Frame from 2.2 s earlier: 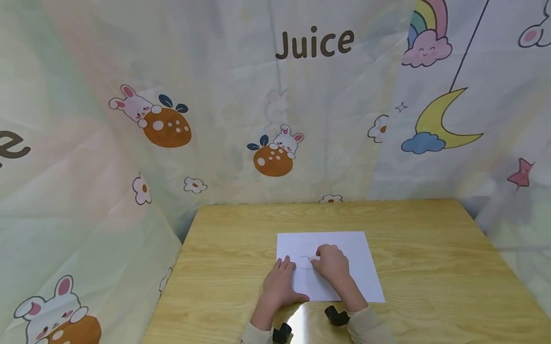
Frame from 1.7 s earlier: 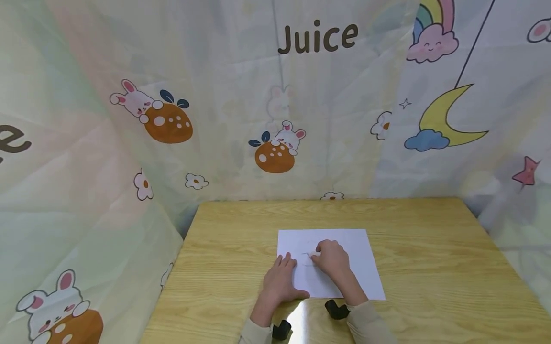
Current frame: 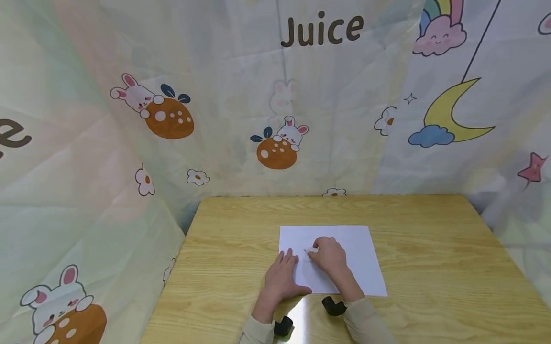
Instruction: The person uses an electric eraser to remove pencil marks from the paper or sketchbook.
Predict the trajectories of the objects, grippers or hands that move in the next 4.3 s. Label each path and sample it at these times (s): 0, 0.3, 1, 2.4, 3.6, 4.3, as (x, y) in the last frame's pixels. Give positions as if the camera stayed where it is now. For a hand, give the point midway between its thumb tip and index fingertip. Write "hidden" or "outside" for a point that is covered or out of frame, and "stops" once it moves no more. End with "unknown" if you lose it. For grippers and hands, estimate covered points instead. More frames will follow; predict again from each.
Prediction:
white electric eraser: (313, 250) (312, 251) (312, 253) (355, 271) (350, 268) (347, 266)
right hand: (314, 254) (313, 255) (313, 256) (355, 274) (350, 269) (347, 269)

